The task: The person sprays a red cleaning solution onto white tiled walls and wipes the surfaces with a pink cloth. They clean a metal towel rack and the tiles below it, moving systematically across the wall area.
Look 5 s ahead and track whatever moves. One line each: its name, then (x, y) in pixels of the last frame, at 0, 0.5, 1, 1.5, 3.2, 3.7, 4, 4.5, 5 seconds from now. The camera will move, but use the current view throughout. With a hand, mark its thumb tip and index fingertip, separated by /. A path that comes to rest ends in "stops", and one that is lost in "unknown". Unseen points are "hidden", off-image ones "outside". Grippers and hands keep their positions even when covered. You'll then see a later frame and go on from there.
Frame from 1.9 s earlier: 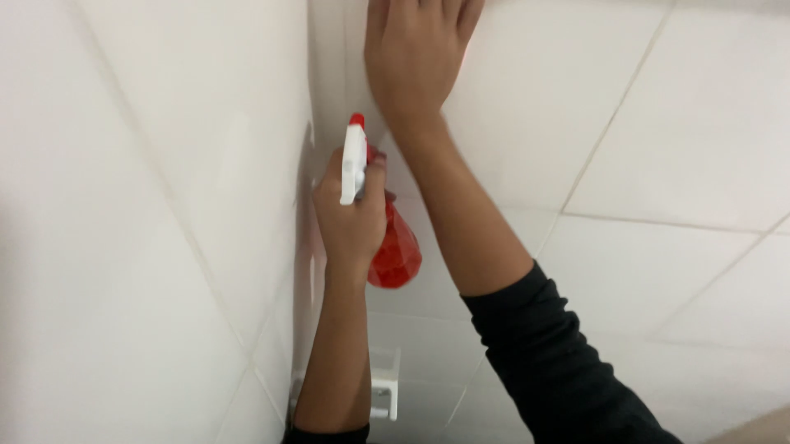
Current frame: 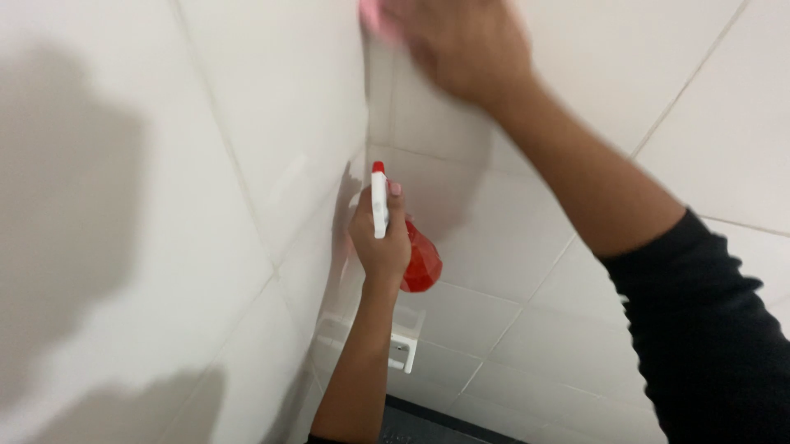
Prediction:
red spray bottle with white trigger head: (417, 253) (402, 256) (410, 254) (416, 259) (437, 258) (442, 268) (449, 273) (454, 289) (463, 337)
pink cloth: (383, 20) (393, 35) (419, 85) (443, 132) hidden (448, 76) (442, 97) (632, 141) (543, 312)
left hand: (395, 183)/(397, 193) (383, 187)/(384, 194) (390, 186)/(396, 193) (412, 186)/(417, 185) (427, 192)/(433, 196) (434, 186)/(440, 195) (425, 197)/(437, 201) (442, 203)/(452, 207) (468, 276)/(491, 270)
right hand: (411, 52)/(395, 28) (408, 87)/(374, 52) unknown

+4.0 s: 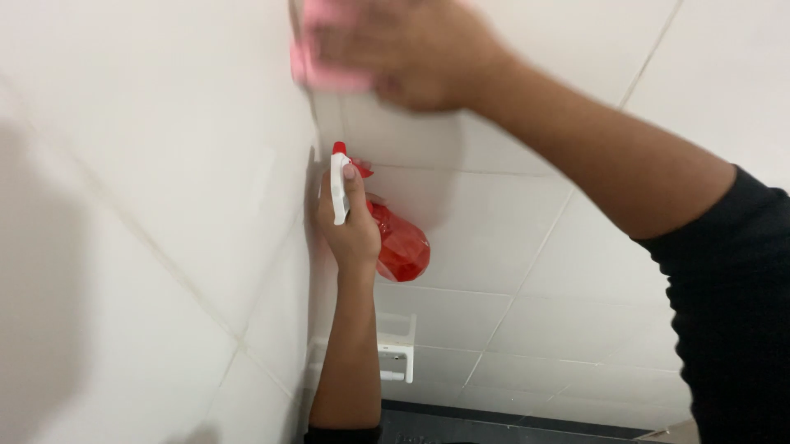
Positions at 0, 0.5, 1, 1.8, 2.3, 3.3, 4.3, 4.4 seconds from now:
red spray bottle with white trigger head: (394, 237) (400, 253) (418, 297) (478, 392) (547, 408) (545, 314) (532, 326) (533, 322)
pink cloth: (333, 47) (546, 63) (496, 253) (475, 432) (534, 440) (598, 365) (633, 208) (634, 228)
left hand: (350, 164)/(367, 165) (367, 167)/(382, 168) (410, 237)/(435, 225) (509, 404)/(516, 392) (577, 366)/(568, 376) (548, 255)/(545, 272) (520, 258)/(524, 263) (523, 259)/(524, 264)
right hand: (353, 56)/(317, 35) (424, 127)/(416, 84) (523, 260)/(506, 247) (532, 368)/(471, 345) (595, 387)/(552, 360) (613, 355)/(595, 339) (594, 205)/(657, 195) (606, 223)/(663, 219)

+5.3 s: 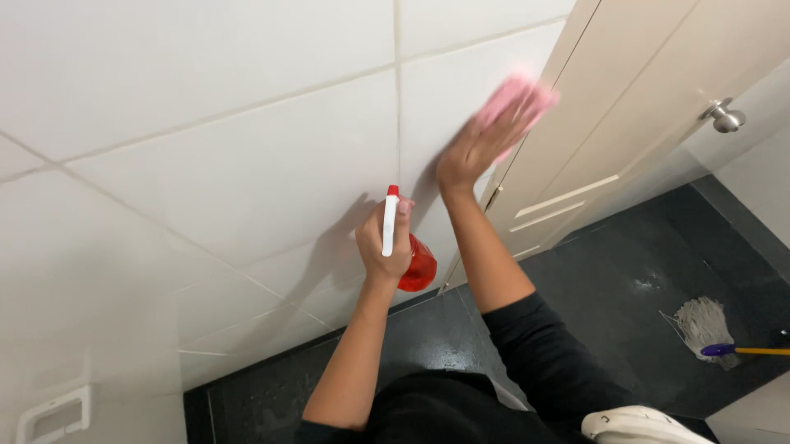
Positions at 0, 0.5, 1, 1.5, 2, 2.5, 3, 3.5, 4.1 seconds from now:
red spray bottle with white trigger head: (417, 259) (415, 259) (399, 279) (393, 269) (401, 279) (387, 281) (392, 283) (343, 310) (362, 324)
pink cloth: (516, 107) (499, 74) (455, 162) (443, 155) (498, 136) (467, 163) (426, 180) (399, 230) (385, 245)
left hand: (403, 200)/(409, 206) (417, 191)/(413, 210) (388, 211)/(392, 226) (390, 201)/(393, 211) (408, 219)/(403, 225) (408, 221)/(396, 219) (394, 226)/(385, 215) (330, 239)/(369, 241) (346, 249)/(385, 261)
right hand: (478, 117)/(523, 92) (474, 99)/(491, 66) (422, 170)/(437, 145) (418, 164)/(431, 139) (465, 142)/(489, 115) (441, 175)/(447, 156) (460, 153)/(429, 142) (404, 201)/(377, 195) (403, 228)/(402, 198)

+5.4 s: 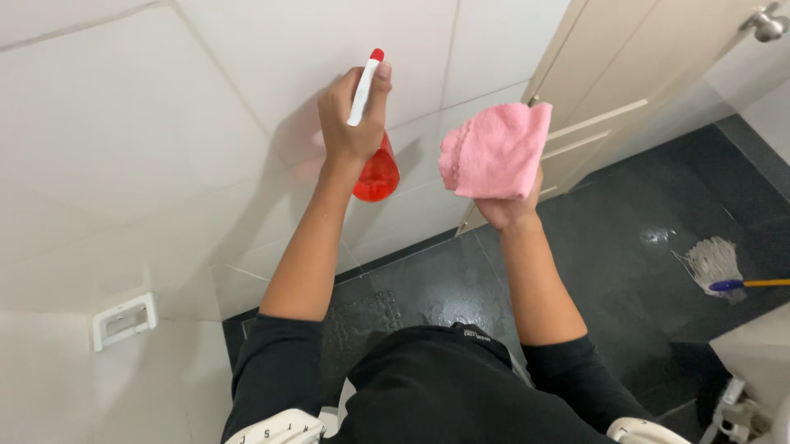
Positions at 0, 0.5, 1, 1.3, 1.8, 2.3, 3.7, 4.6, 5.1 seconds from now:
red spray bottle with white trigger head: (378, 164) (378, 174) (373, 188) (378, 178) (373, 184) (373, 180) (369, 172) (369, 181) (397, 185)
pink cloth: (496, 152) outside outside (477, 67) (408, 12) outside (474, 4) outside (462, 65)
left hand: (387, 65)/(380, 103) (364, 95)/(373, 119) (364, 114)/(371, 131) (379, 88)/(385, 105) (355, 103)/(365, 127) (358, 107)/(367, 125) (370, 103)/(373, 122) (359, 113)/(370, 133) (379, 126)/(388, 134)
right hand: (533, 134)/(496, 117) outside outside (457, 66)/(509, 42) (373, 24)/outside outside (444, 18)/outside outside (426, 80)/(465, 35)

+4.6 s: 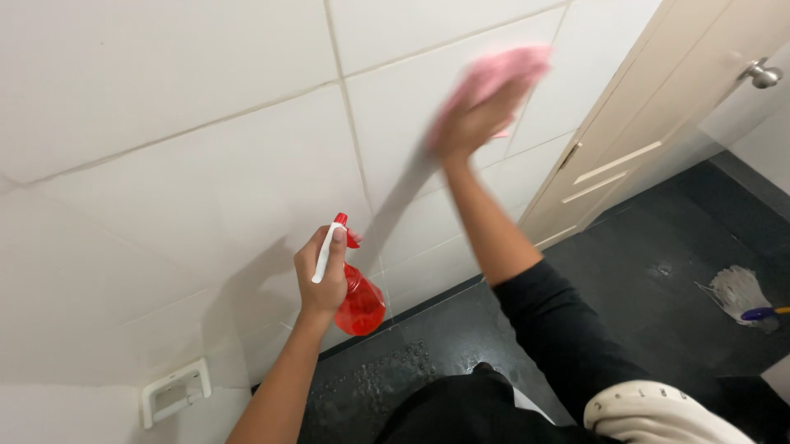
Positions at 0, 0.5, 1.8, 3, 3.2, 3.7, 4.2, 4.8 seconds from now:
red spray bottle with white trigger head: (354, 290) (381, 291) (363, 291) (365, 314) (350, 337) (308, 325) (312, 296) (265, 324)
pink cloth: (490, 89) (434, 162) (504, 59) (404, 338) (385, 340) (382, 310) (416, 317) (361, 199)
left hand: (337, 231)/(352, 240) (357, 241)/(369, 240) (339, 236)/(347, 236) (319, 266)/(329, 257) (328, 289)/(321, 276) (284, 271)/(295, 266) (247, 255)/(276, 262) (239, 259)/(256, 271)
right hand: (446, 99)/(492, 67) (404, 175)/(432, 140) (469, 73)/(515, 50) (393, 277)/(360, 294) (371, 288)/(342, 301) (387, 279)/(357, 280) (420, 282)/(389, 289) (372, 193)/(364, 165)

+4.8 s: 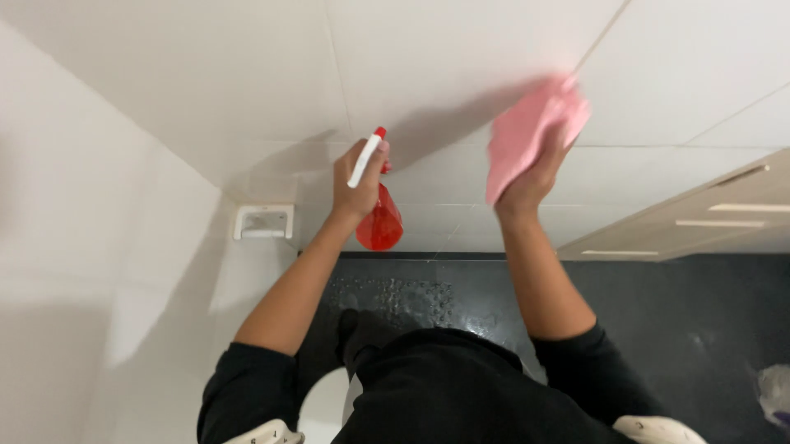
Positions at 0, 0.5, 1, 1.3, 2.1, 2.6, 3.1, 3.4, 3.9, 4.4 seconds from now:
red spray bottle with white trigger head: (379, 213) (363, 191) (374, 181) (377, 175) (380, 166) (377, 179) (386, 167) (391, 169) (397, 159) (397, 152)
pink cloth: (533, 130) (515, 83) (516, 76) (465, 7) outside (501, 22) (467, 65) outside (527, 47) (504, 81)
left hand: (383, 142)/(388, 160) (381, 139)/(383, 154) (381, 125)/(388, 142) (380, 123)/(388, 137) (383, 131)/(394, 138) (388, 138)/(399, 148) (389, 129)/(401, 141) (398, 128)/(409, 139) (405, 111)/(416, 123) (405, 114)/(414, 126)
right hand: (558, 127)/(551, 94) (529, 67)/(570, 62) (519, 58)/(568, 65) (437, 17)/outside (526, 31)/(603, 9) (501, 47)/(564, 16) (426, 85)/(465, 29) (546, 14)/outside (521, 51)/(578, 17) (496, 77)/(541, 47)

